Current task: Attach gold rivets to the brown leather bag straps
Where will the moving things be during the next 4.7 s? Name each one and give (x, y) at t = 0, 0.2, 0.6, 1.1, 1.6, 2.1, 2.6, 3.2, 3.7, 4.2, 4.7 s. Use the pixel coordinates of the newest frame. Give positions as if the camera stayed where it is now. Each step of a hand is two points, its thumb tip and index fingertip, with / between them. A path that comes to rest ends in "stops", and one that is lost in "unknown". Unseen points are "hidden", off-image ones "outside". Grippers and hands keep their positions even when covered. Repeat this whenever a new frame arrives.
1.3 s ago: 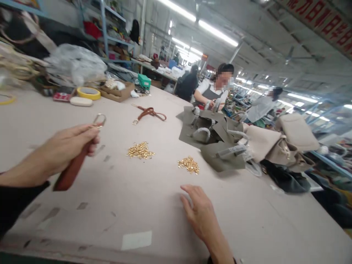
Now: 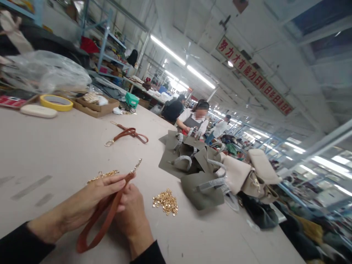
brown leather strap with gold clasp: (108, 211) (107, 209) (105, 204) (101, 193) (101, 196) (100, 195) (107, 202) (111, 199) (117, 194) (108, 204) (110, 217)
small gold rivet post: hidden hidden hidden (138, 185) (134, 187) (129, 189) (127, 189) hidden hidden hidden hidden
right hand: (111, 197)/(109, 197) (113, 197)/(115, 197) (129, 196)/(125, 196) (144, 189)/(139, 187) (128, 194)/(122, 188) (132, 189)/(130, 185) (127, 190)/(129, 187) (127, 193)/(132, 192) (133, 187)/(141, 187) (161, 212)/(158, 203) (159, 206)/(155, 203)

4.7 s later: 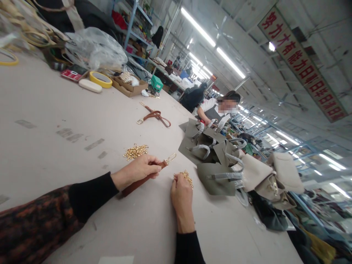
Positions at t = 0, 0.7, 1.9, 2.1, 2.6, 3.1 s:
brown leather strap with gold clasp: (146, 177) (147, 179) (148, 184) (148, 187) (147, 190) (154, 184)
small gold rivet cap: (175, 177) (170, 175) (167, 174) hidden hidden hidden
left hand: (165, 170)/(161, 170) (164, 170)/(162, 173) (166, 178)/(166, 180) (169, 179)/(163, 180) (167, 177)/(165, 181) (171, 184)/(175, 179)
right hand: (177, 182)/(174, 178) (171, 176)/(171, 176) (168, 177)/(176, 173) (168, 178)/(176, 173) (164, 178)/(159, 175) (170, 179)/(165, 176)

